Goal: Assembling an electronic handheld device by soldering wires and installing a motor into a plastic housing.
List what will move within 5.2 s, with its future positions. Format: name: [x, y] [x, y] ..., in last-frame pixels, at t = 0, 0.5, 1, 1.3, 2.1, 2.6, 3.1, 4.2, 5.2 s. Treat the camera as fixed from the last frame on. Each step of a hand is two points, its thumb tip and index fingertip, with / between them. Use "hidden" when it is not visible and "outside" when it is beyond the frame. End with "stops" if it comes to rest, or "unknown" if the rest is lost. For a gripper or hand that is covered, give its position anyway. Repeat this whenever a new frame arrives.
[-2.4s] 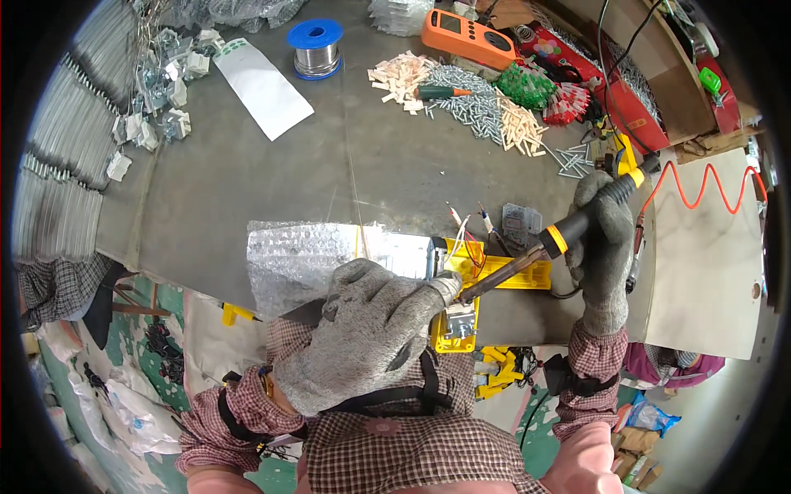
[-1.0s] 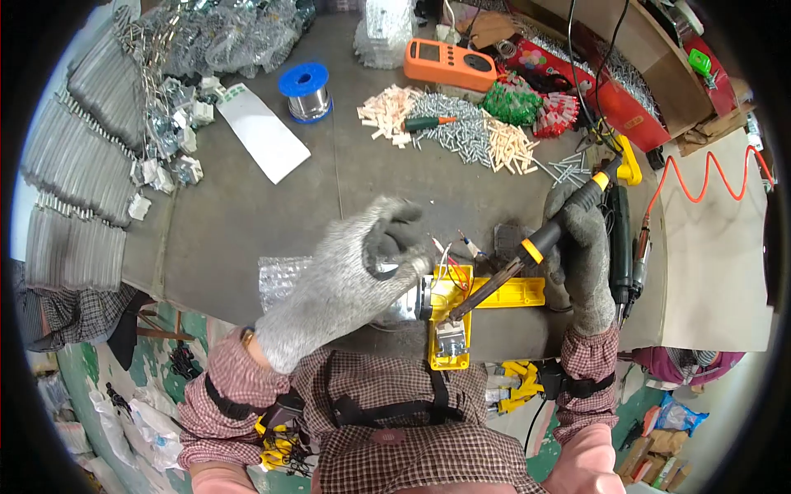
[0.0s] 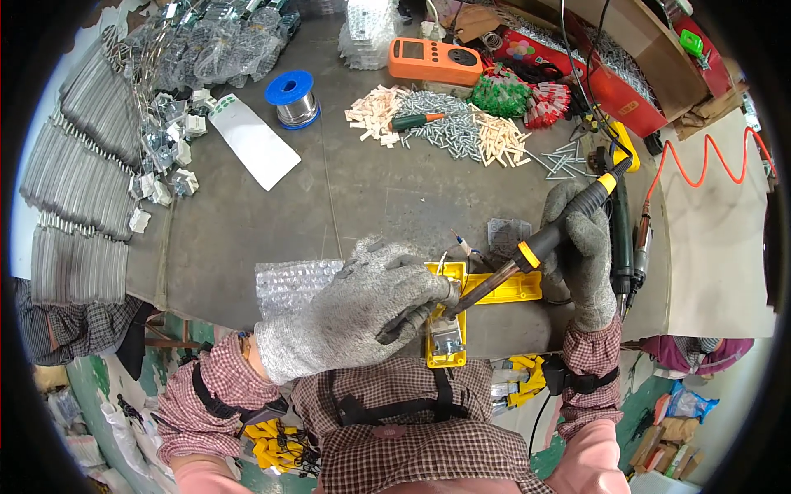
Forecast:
black and yellow soldering iron: [538, 247] [545, 250] [539, 252] [545, 253] [549, 262] [573, 288] [570, 294] stops
left hand: [412, 321]/[448, 295] [427, 327]/[459, 300] [419, 327]/[455, 300] [424, 332]/[460, 299] [427, 328]/[467, 303] [441, 322]/[464, 303] [431, 332]/[477, 307] [430, 335]/[478, 305] [430, 334]/[483, 305]
right hand: [573, 206]/[554, 208] [577, 220]/[553, 207] [570, 226]/[550, 212] [581, 223]/[554, 210] [588, 233]/[564, 222] [614, 273]/[595, 263] [613, 278]/[593, 270] [609, 281]/[595, 262] [609, 280]/[594, 262]

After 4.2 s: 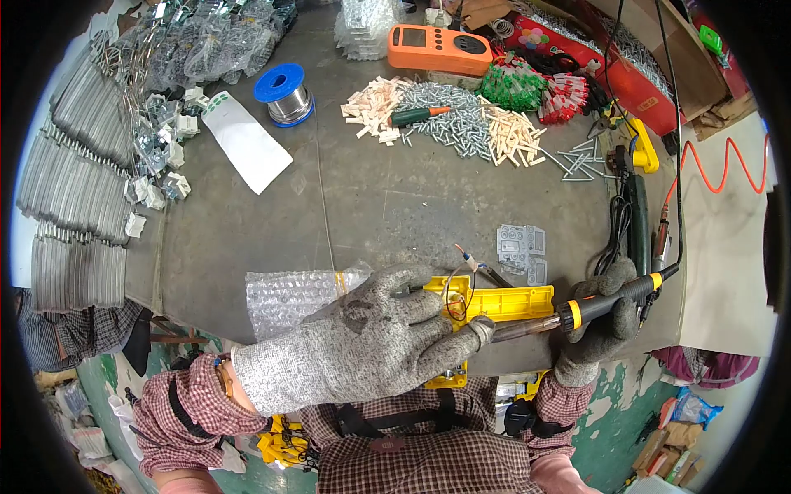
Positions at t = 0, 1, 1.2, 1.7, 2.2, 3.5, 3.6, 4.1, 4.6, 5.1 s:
black and yellow soldering iron: [581, 311] [580, 310] [581, 310] [580, 310] [581, 310] [574, 299] [575, 299] [568, 286] stops
strand of solder wire: [328, 232] [328, 232] [328, 232] [328, 232] [328, 232] [328, 232] [328, 232] [327, 249] [337, 229] [340, 229]
left hand: [428, 357]/[482, 326] [427, 355]/[487, 327] [421, 355]/[481, 328] [425, 357]/[475, 329] [450, 277]/[449, 240] [418, 339]/[456, 314] [408, 337]/[443, 311] [362, 364]/[393, 342] [378, 356]/[413, 344] [386, 354]/[420, 342]
right hand: [626, 299]/[611, 275] [626, 298]/[611, 276] [629, 293]/[613, 277] [625, 302]/[613, 265] [627, 298]/[605, 286] [615, 284]/[595, 272] [612, 282]/[595, 271] [604, 265]/[584, 260] stops

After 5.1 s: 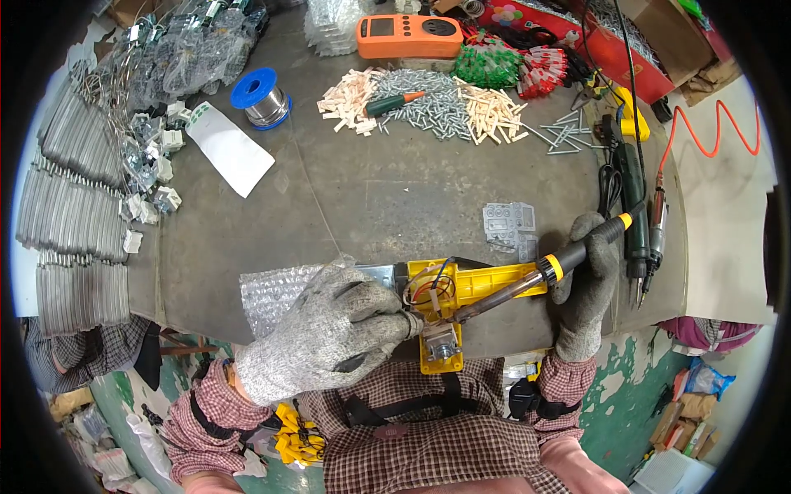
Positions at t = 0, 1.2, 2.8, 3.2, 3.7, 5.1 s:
black and yellow soldering iron: [561, 263] [555, 262] [547, 258] [544, 259] stops
yellow device housing with wiring and bubble-wrapped metal blade: [435, 289] [450, 292] [458, 284] [463, 286] [461, 282] [450, 277]
strand of solder wire: [325, 222] [287, 225] stops
left hand: [381, 343]/[413, 328] [417, 318]/[483, 277] [427, 334]/[477, 299] [432, 331]/[487, 298] [431, 328]/[480, 299] [419, 334]/[467, 285]
right hand: [600, 235]/[574, 232] [591, 235]/[566, 237] [584, 230]/[557, 234] [577, 234]/[553, 235] stops

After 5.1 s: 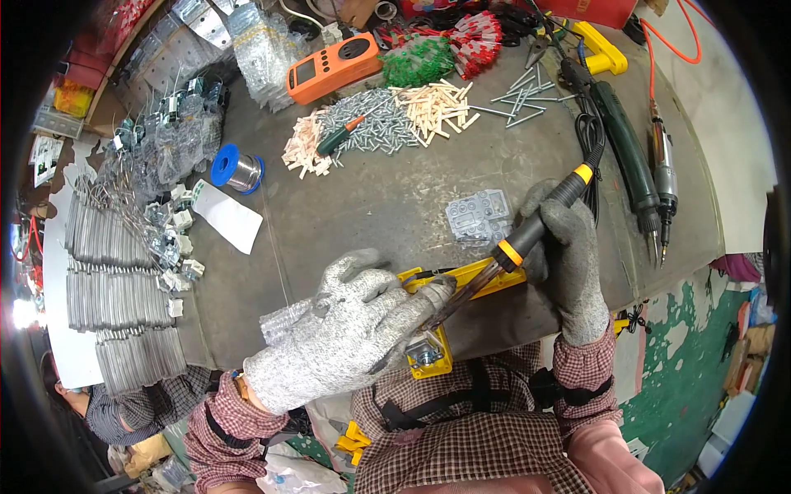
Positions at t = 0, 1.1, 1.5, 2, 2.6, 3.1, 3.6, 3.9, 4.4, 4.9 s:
black and yellow soldering iron: [518, 246] [524, 247] [547, 248] [558, 246] [429, 21] [399, 28] stops
left hand: [406, 342]/[436, 291] [409, 342]/[437, 296] [410, 345]/[445, 302] [410, 339]/[453, 297] [409, 334]/[456, 297] [420, 338]/[462, 302] [401, 342]/[452, 298] [401, 344]/[437, 307] stops
right hand: [544, 202]/[527, 212] [553, 206]/[535, 207] [582, 208]/[558, 208] [593, 207]/[577, 203] [420, 43]/[411, 14] [453, 106]/[461, 59] [452, 353]/[450, 332] [436, 374]/[423, 338] [437, 374]/[422, 345] [442, 377]/[430, 354]

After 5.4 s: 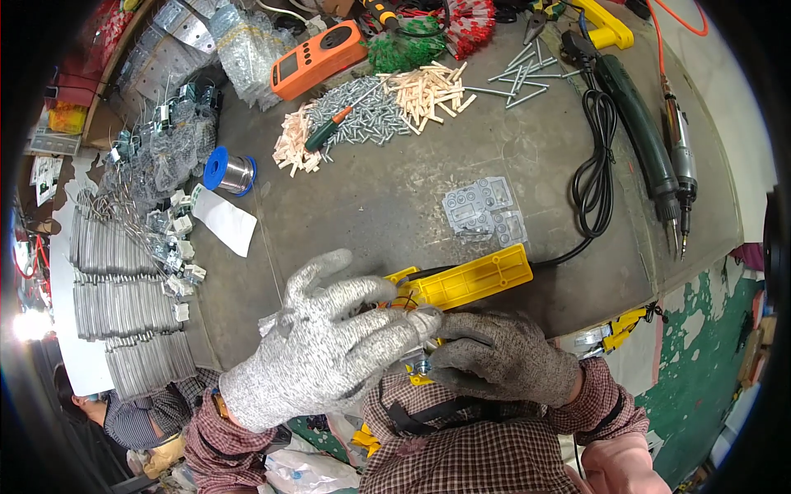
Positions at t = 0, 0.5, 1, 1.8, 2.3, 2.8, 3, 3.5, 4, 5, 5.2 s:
yellow device housing with wiring and bubble-wrapped metal blade: [415, 293] [419, 296] [419, 293] [410, 298] [408, 298] [413, 327] [397, 308] [397, 311] [420, 293] [428, 287] [422, 296]
left hand: [378, 353]/[421, 322] [390, 354]/[412, 339] [394, 351]/[405, 337] [360, 355]/[376, 341] [374, 358]/[389, 348] [390, 302]/[397, 267] [385, 306]/[381, 271] [387, 331]/[370, 295] [438, 387]/[421, 340] [424, 379]/[439, 349] [418, 375]/[424, 346]
right hand: [444, 385]/[431, 360] [442, 382]/[438, 356] [443, 377]/[445, 357] [442, 377]/[443, 363] [444, 374]/[441, 356] [413, 301]/[382, 251] [411, 305]/[407, 273] [437, 308]/[414, 263] [460, 365]/[437, 343] [440, 380]/[421, 334] [532, 284]/[516, 257]

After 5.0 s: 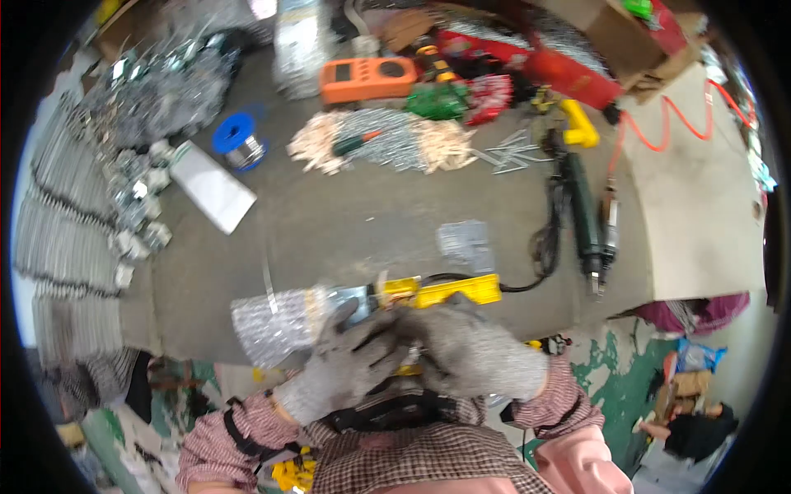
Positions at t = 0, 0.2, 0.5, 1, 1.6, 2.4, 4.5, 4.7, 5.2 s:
yellow device housing with wiring and bubble-wrapped metal blade: [405, 295] [394, 304] [391, 302] [412, 294] [439, 289] [389, 302] stops
black power cord: [548, 242] [548, 242] [546, 227] [544, 221] [542, 231] stops
left hand: [390, 377]/[405, 349] [383, 374]/[391, 347] [408, 388]/[399, 346] [453, 364]/[448, 303] [447, 341]/[446, 297] [410, 382]/[397, 332] [409, 383]/[415, 343] [408, 384]/[399, 342] [410, 388]/[388, 330]
right hand: [413, 372]/[400, 331] [499, 295]/[490, 275] [501, 286]/[502, 270] [501, 300]/[496, 279] [469, 315]/[460, 286] [411, 328]/[392, 306] [418, 341]/[395, 317] [418, 340]/[397, 321] [426, 364]/[401, 330]

